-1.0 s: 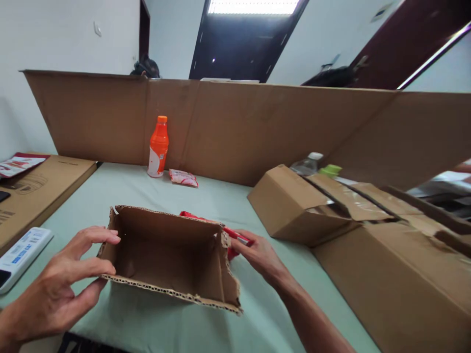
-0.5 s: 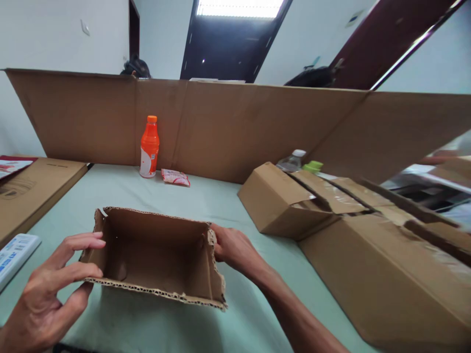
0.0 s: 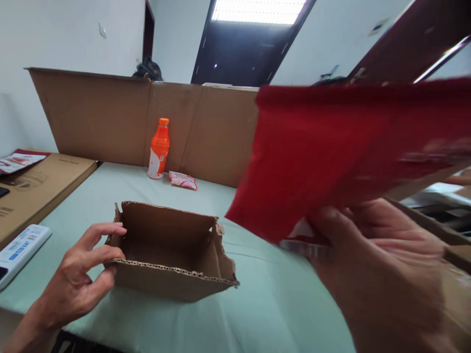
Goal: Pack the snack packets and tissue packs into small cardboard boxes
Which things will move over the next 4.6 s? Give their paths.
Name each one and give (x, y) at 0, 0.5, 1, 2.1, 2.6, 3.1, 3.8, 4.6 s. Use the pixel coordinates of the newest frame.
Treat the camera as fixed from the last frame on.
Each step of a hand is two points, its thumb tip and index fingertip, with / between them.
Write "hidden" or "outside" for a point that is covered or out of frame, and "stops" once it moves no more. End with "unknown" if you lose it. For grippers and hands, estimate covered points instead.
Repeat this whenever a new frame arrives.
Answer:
red snack packet: (346, 157) (168, 255) (158, 264) (162, 264) stops
pink and white snack packet: (183, 180) (183, 180) (183, 180) (182, 179) (196, 201) (186, 211) (159, 239) (169, 240)
left hand: (109, 260)/(123, 266) (113, 268)/(128, 274) (123, 273)/(139, 275) unknown
right hand: (296, 206)/(297, 196) (193, 246)/(190, 257) (179, 262)/(179, 272) (184, 187)/(186, 182) (206, 206)/(204, 208) unknown

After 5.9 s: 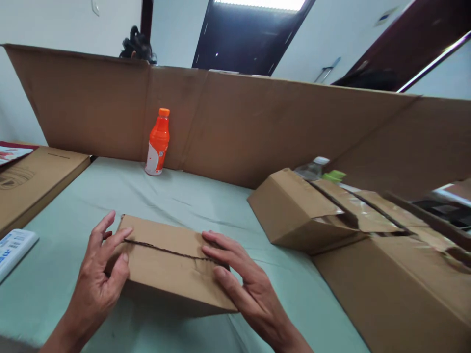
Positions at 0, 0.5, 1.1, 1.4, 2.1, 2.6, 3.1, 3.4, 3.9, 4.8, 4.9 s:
small cardboard box with torn flaps: (175, 265) (175, 265) (175, 266) (174, 266) (173, 267) (158, 269) (163, 268) (163, 268) (187, 275) (222, 287) (235, 295)
left hand: (121, 251)/(133, 232) (121, 251)/(136, 241) (121, 254)/(134, 242) (122, 257)/(134, 242) (120, 258)/(129, 240) (107, 262)/(116, 244) (116, 257)/(123, 240) (114, 262)/(121, 242) (138, 255)/(144, 241) (173, 255)/(174, 241) (182, 256)/(184, 243)
right hand: (216, 269)/(201, 249) (212, 290)/(199, 254) (208, 321)/(199, 254) (207, 316)/(199, 253) (202, 305)/(199, 255) (189, 306)/(189, 257) (195, 317)/(195, 257) (196, 315)/(195, 258) (220, 326)/(222, 271) (266, 346)/(265, 288) (277, 349)/(275, 293)

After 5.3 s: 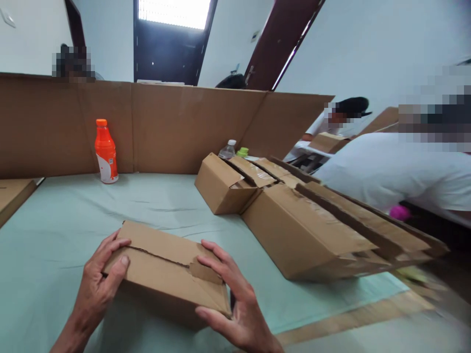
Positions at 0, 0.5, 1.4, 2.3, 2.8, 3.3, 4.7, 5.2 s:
small cardboard box with torn flaps: (169, 270) (199, 278) (281, 248) (267, 232) stops
left hand: (124, 255)/(129, 244) (157, 275)/(160, 242) (251, 243)/(242, 218) (219, 316)/(235, 295) unknown
right hand: (197, 306)/(198, 261) (236, 309)/(234, 267) (294, 277)/(344, 260) (279, 291)/(296, 273) (169, 276)/(161, 266) (167, 275)/(158, 265) (240, 274)/(230, 267) (213, 294)/(200, 291)

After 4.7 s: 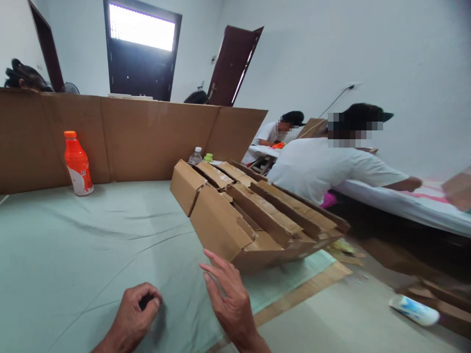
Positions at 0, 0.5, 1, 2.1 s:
left hand: (157, 300)/(161, 308) (158, 296)/(161, 306) (159, 298)/(162, 307) (223, 231)/(240, 229)
right hand: (207, 274)/(198, 269) (186, 298)/(174, 298) (263, 260)/(265, 242) (254, 244)/(237, 228)

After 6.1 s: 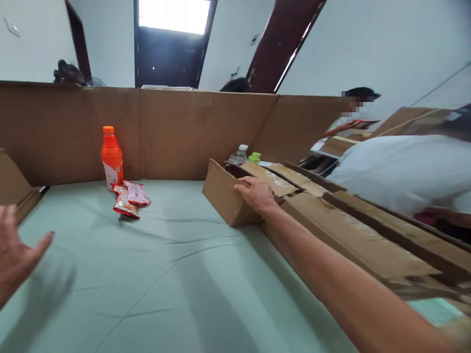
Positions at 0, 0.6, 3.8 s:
short cardboard box: (231, 194) (211, 335) hidden
long taped cardboard box: (339, 243) (339, 243) (322, 268)
left hand: (52, 230)/(15, 200) outside/(119, 276) (124, 292)/(101, 244)
right hand: (233, 186)/(230, 182) (286, 345)/(241, 323) (305, 246)/(306, 246)

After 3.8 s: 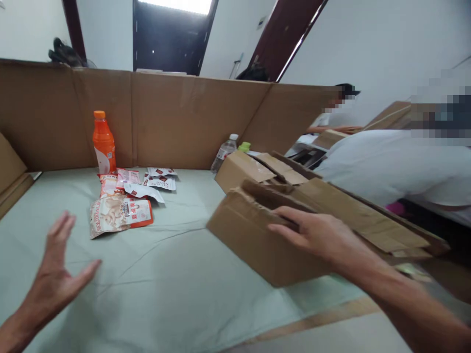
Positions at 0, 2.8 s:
long taped cardboard box: (272, 235) (59, 166)
short taped cardboard box: (241, 172) (234, 196)
left hand: (108, 259)/(86, 217) (112, 235)/(92, 201)
right hand: (270, 223)/(271, 223) (249, 200)/(249, 201)

